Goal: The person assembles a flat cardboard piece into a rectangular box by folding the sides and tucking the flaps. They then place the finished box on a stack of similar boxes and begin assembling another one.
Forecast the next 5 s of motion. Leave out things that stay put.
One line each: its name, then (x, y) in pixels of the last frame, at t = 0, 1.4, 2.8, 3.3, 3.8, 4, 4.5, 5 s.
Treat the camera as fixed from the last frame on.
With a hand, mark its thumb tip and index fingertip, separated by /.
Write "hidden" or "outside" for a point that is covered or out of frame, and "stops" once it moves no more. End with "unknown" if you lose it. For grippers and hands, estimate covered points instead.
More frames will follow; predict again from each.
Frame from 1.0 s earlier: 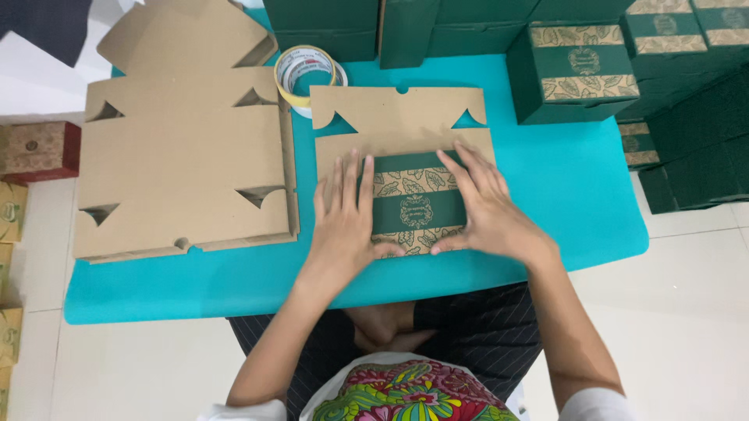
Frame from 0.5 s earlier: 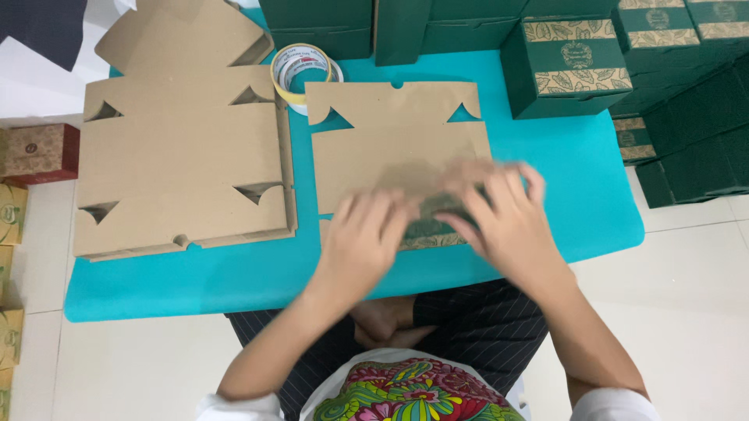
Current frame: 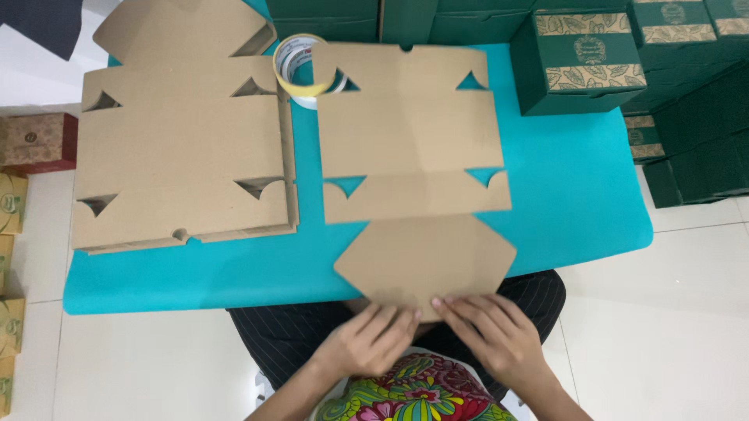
flat die-cut cardboard box blank, brown with green printed side: (415, 181) (411, 167) (402, 179) (426, 240) (443, 204) (443, 202) (443, 199) (443, 195)
left hand: (408, 337)/(416, 319) (399, 303)/(409, 290) (432, 318)/(452, 294) (339, 347)/(342, 344) (359, 282)/(358, 272) (356, 276)/(350, 266) (355, 245)/(340, 245) (360, 286)/(364, 253)
right hand: (464, 327)/(437, 304) (416, 282)/(449, 258) (458, 295)/(458, 256) (415, 348)/(399, 344) (391, 278)/(381, 265) (399, 269)/(389, 258) (398, 252)/(412, 238) (399, 277)/(377, 255)

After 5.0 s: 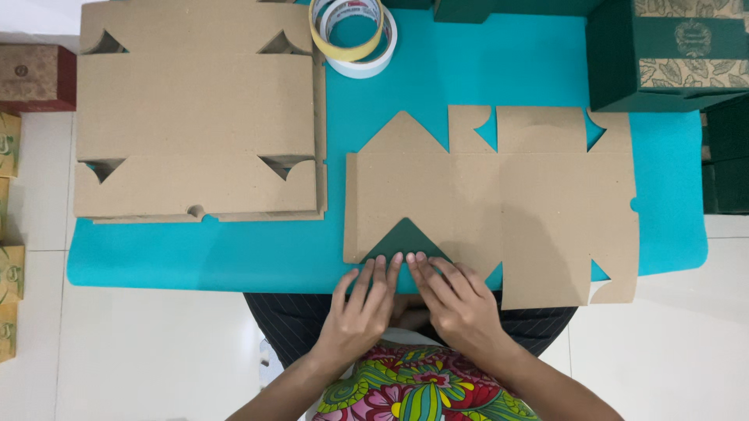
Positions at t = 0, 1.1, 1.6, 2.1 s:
left hand: (391, 294)/(398, 258) (437, 293)/(444, 273) (458, 290)/(461, 254) (472, 292)/(470, 258)
right hand: (433, 287)/(410, 260) (499, 277)/(484, 268) (473, 253)/(513, 209) (477, 253)/(506, 200)

